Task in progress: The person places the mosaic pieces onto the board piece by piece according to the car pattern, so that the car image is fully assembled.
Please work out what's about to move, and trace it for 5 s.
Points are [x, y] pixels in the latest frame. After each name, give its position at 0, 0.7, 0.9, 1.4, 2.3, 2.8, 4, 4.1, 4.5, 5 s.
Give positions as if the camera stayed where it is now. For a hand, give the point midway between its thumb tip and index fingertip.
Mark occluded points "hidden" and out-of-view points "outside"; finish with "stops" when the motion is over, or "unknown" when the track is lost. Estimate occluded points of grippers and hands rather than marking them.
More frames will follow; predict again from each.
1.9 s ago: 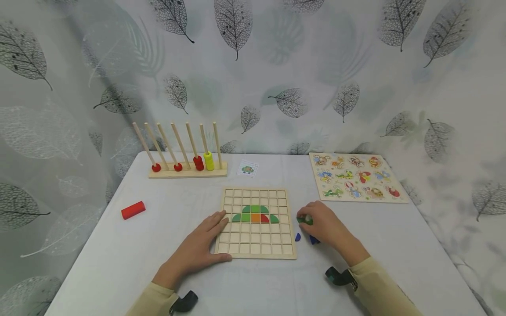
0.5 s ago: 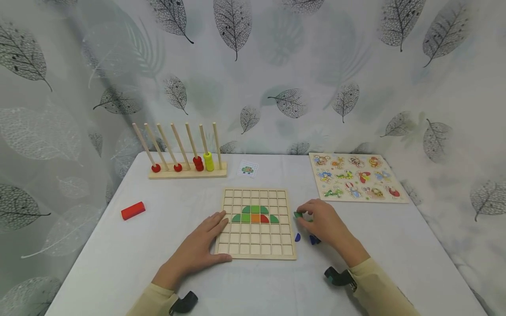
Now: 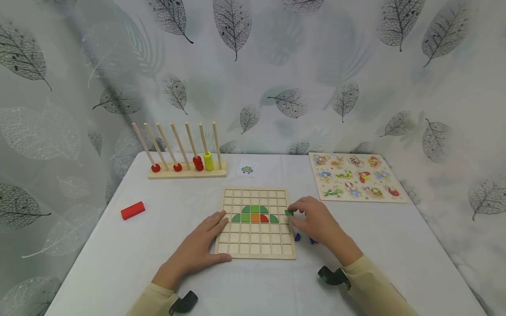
dark green quarter-circle tile: [289, 212] [276, 213] [272, 213] [261, 215] [245, 221] [238, 225] stops
right hand: [291, 216] [278, 216] [273, 217] [262, 219] [245, 224] [239, 228] [235, 228] [236, 228] [236, 227] [242, 222]

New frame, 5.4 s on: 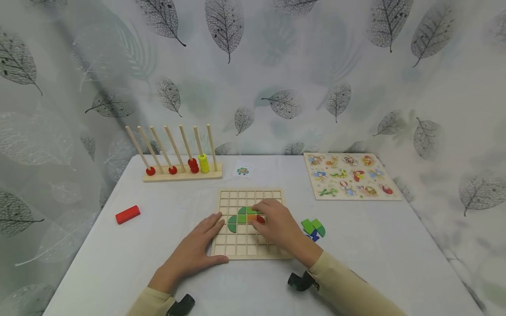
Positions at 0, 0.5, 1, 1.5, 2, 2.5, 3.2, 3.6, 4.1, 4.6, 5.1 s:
light green square tile: [309, 228] [309, 228] [309, 228] [309, 228] [309, 228] [308, 228] [308, 227] [301, 219] [288, 217] [282, 218] [273, 220]
right hand: [253, 216] [273, 213] [290, 214] [301, 219] [309, 227] [312, 231] [311, 227] [303, 222] [290, 220] [284, 221] [275, 222]

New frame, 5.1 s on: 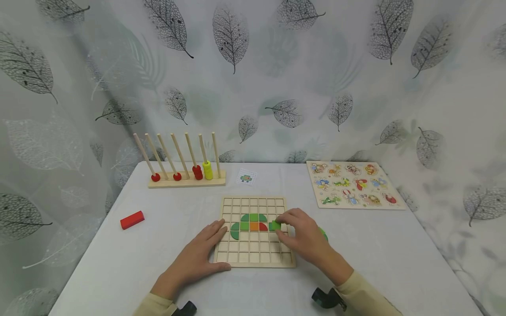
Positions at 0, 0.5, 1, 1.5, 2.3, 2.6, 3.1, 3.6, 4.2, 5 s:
light green square tile: [276, 226] [268, 226] [262, 227] [257, 227] [248, 229] [246, 232] [245, 234] stops
right hand: [278, 229] [269, 229] [263, 229] [259, 229] [249, 232] [248, 233] [246, 236] [246, 236] [247, 235] [275, 226]

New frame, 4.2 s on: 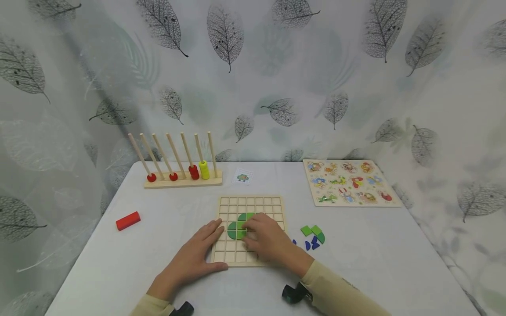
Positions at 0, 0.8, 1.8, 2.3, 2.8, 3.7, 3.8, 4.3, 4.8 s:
right hand: [244, 234] [272, 225] [302, 218] [314, 217] [319, 218] [315, 226] [314, 228] [310, 231] [309, 230]

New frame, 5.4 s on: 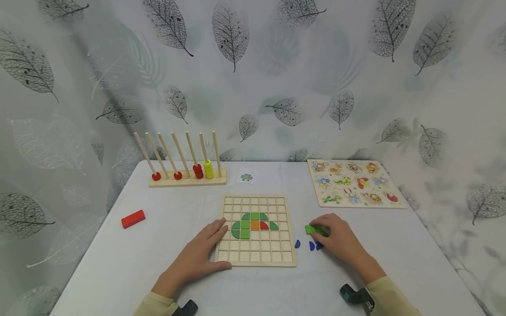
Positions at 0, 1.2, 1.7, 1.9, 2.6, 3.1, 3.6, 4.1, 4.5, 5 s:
light green square tile: [310, 229] [307, 224] [304, 223] [301, 222] [290, 223] [282, 224] [272, 225] [266, 226] [262, 227] [256, 231]
right hand: [313, 231] [311, 226] [307, 225] [305, 225] [293, 225] [285, 226] [275, 227] [270, 229] [264, 230] [259, 232]

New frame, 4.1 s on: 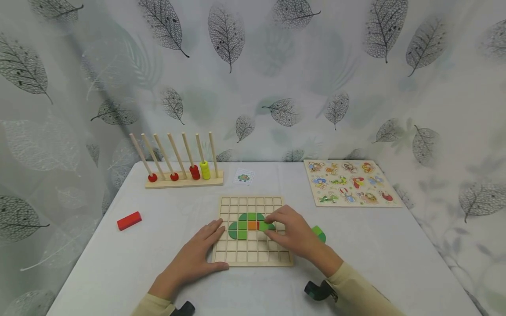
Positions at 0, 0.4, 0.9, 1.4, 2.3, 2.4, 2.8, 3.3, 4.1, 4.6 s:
light green square tile: [263, 226] [259, 228] [253, 231] stops
right hand: [266, 229] [261, 230] [256, 233] [255, 235] [255, 236] [254, 237] [261, 231] [290, 218] [316, 215] [322, 222]

